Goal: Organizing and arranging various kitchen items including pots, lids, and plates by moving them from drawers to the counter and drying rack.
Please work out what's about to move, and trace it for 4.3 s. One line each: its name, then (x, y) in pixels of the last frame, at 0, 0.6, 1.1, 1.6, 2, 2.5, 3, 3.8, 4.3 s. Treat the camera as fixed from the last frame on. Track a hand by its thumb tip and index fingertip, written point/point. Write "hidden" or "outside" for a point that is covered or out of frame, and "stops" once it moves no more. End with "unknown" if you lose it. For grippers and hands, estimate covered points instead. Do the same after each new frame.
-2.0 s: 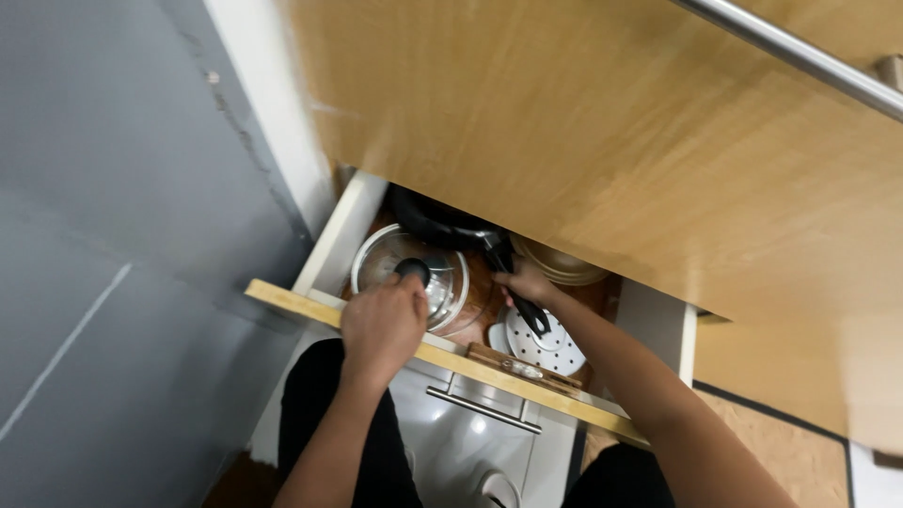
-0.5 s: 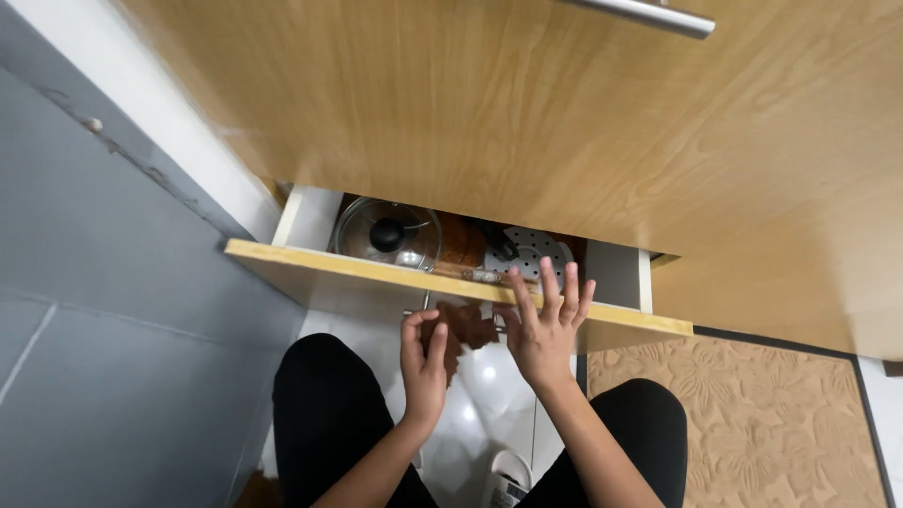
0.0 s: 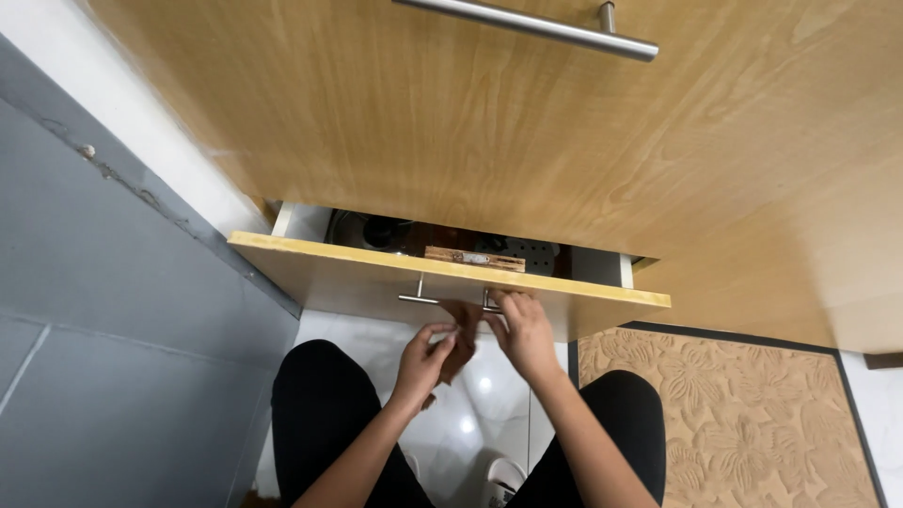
wooden drawer with steel handle: (449, 281) (456, 271) (456, 271) (456, 271) (456, 271) (456, 271) (456, 271) (446, 272) (452, 260)
brown cleaning cloth: (459, 339) (484, 348) (531, 264) (501, 265) (610, 281) (350, 250) (435, 330) (446, 298) (406, 298)
left hand: (449, 329)/(445, 318) (486, 345)/(499, 320) (478, 272)/(490, 275) (479, 279)/(489, 271) (579, 286)/(583, 284) (324, 252)/(325, 242) (412, 325)/(413, 319) (423, 290)/(413, 279) (382, 299)/(371, 286)
right hand: (479, 317)/(490, 298) (487, 360)/(482, 341) (589, 278)/(576, 270) (547, 297)/(522, 270) (641, 308)/(626, 281) (399, 278)/(373, 252) (459, 325)/(450, 319) (491, 297)/(489, 288) (443, 306)/(441, 297)

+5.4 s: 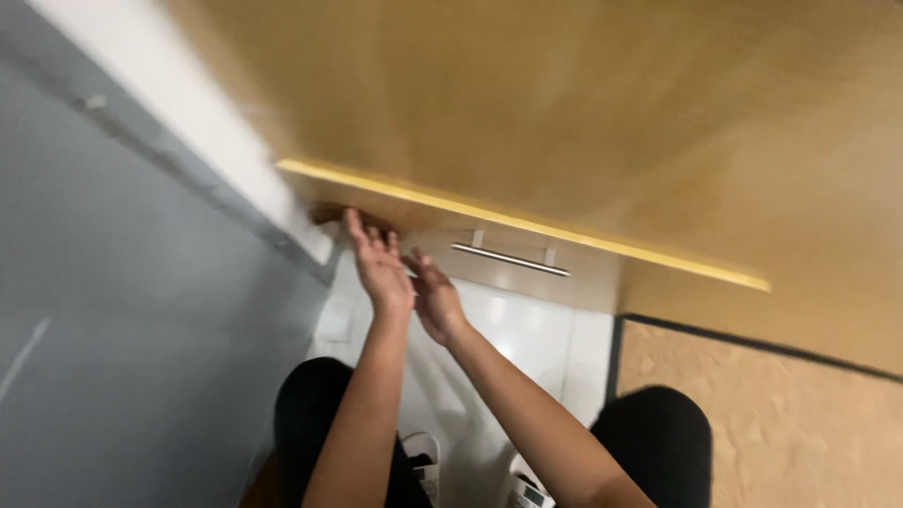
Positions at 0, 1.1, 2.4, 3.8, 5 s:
brown cleaning cloth: (356, 223) (536, 277) (645, 294) (626, 295) (392, 254)
left hand: (353, 234)/(349, 215) (505, 263)/(491, 264) (618, 282)/(603, 285) (533, 280)/(581, 283) (330, 239)/(356, 232)
right hand: (430, 259)/(421, 253) (558, 277)/(569, 280) (688, 295)/(696, 302) (734, 332)/(663, 306) (437, 262)/(425, 253)

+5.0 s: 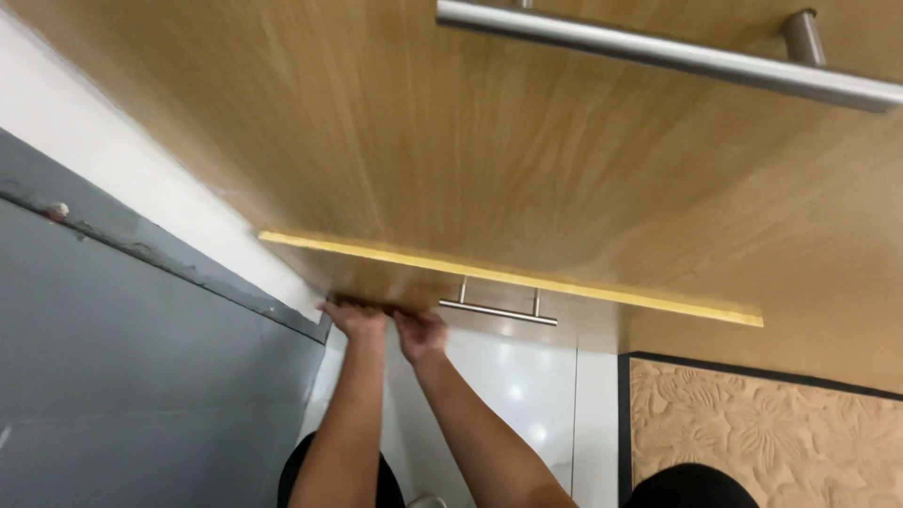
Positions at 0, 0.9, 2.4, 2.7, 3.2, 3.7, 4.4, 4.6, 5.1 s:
brown cleaning cloth: (378, 305) (784, 307) hidden hidden hidden hidden hidden hidden hidden
left hand: (313, 297)/(340, 287) (738, 332)/(743, 318) unknown
right hand: (425, 308)/(413, 299) (838, 319)/(856, 316) unknown

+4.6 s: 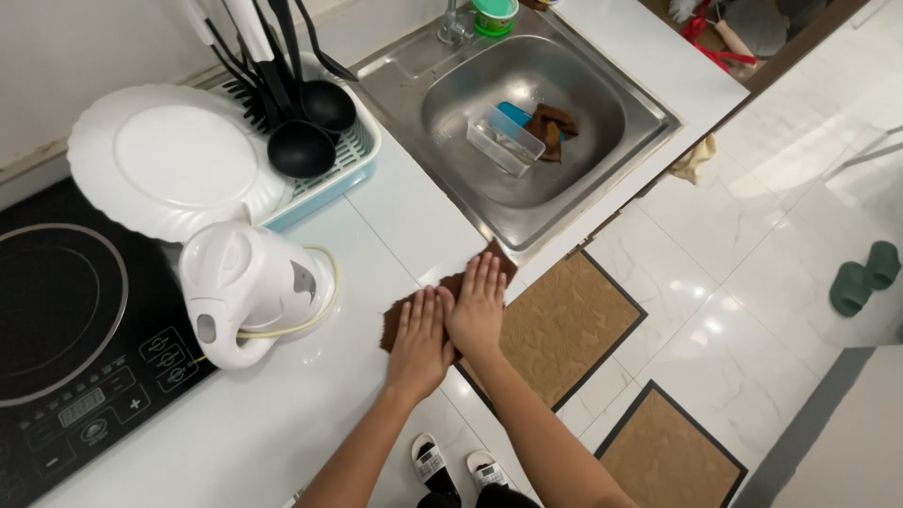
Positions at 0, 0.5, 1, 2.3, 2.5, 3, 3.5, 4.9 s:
brown cleaning cloth: (449, 298) (509, 256) (561, 204) (428, 277) (419, 222) (396, 178) (453, 257) (678, 105)
left hand: (454, 340)/(441, 299) (517, 300)/(505, 248) (572, 252)/(557, 200) (440, 308)/(417, 274) (440, 247)/(412, 222) (425, 193)/(389, 176) (484, 280)/(448, 255) (717, 129)/(677, 100)
right hand: (436, 288)/(474, 258) (505, 240)/(549, 221) (557, 194)/(592, 172) (418, 272)/(432, 229) (409, 218)/(415, 180) (385, 174)/(379, 141) (448, 255)/(438, 223) (681, 107)/(682, 76)

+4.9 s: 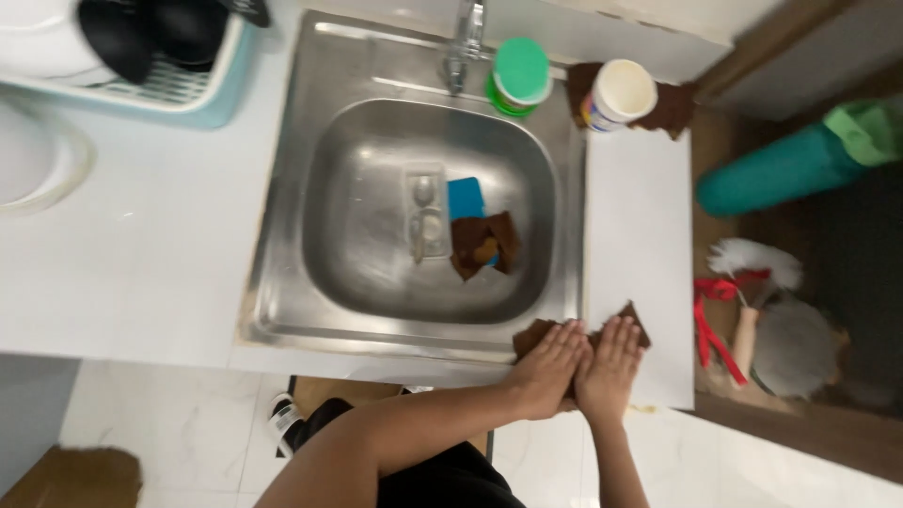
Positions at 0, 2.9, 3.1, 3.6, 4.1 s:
brown cleaning cloth: (583, 343) (528, 335) (545, 324) (590, 203) (583, 212)
left hand: (587, 405)/(585, 338) (164, 431)/(164, 436) (303, 409)/(324, 418) (397, 359)/(421, 358) (410, 336)/(433, 335)
right hand: (585, 347)/(615, 320) (515, 362)/(523, 354) (531, 307)/(583, 305) (569, 186)/(614, 179) (568, 209)/(600, 189)

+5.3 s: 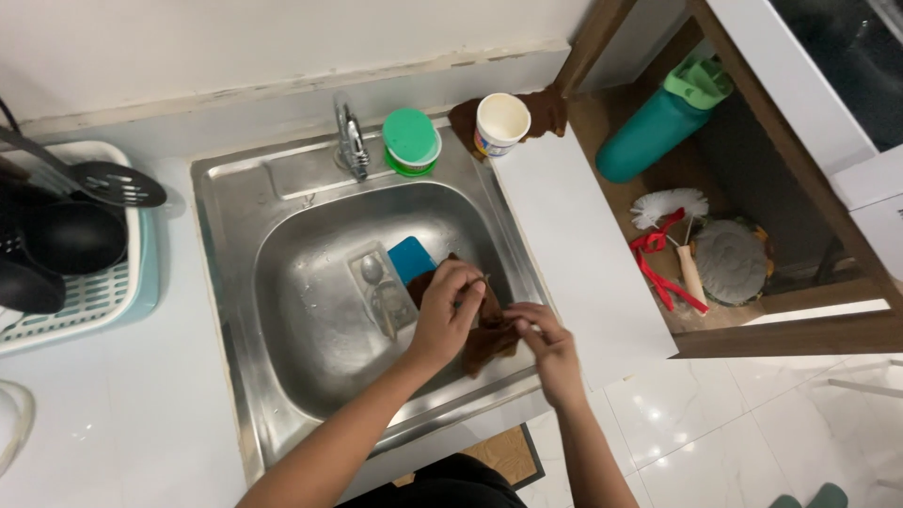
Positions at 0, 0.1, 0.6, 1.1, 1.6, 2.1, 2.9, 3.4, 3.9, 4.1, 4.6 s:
brown cleaning cloth: (487, 330) (525, 303) (616, 250) (602, 277) (667, 271) (651, 283) (627, 258) (624, 261) (611, 273) (592, 277) (584, 299)
left hand: (480, 279)/(479, 292) (487, 256)/(489, 272) (533, 225)/(521, 215) (589, 240)/(583, 237) (658, 302)/(665, 303) (601, 261)/(649, 266) (607, 277)/(621, 258) (607, 283)/(624, 262) (591, 287)/(607, 266) (522, 296)/(529, 283) (336, 364)/(346, 345)
right hand: (517, 321)/(506, 313) (567, 304)/(555, 296) (655, 307)/(657, 278) (627, 326)/(643, 334) (590, 316)/(607, 292) (597, 352)/(599, 347) (588, 302)/(606, 274) (588, 302)/(610, 280) (588, 303)/(609, 280) (582, 307)/(605, 278) (419, 183)/(428, 171)

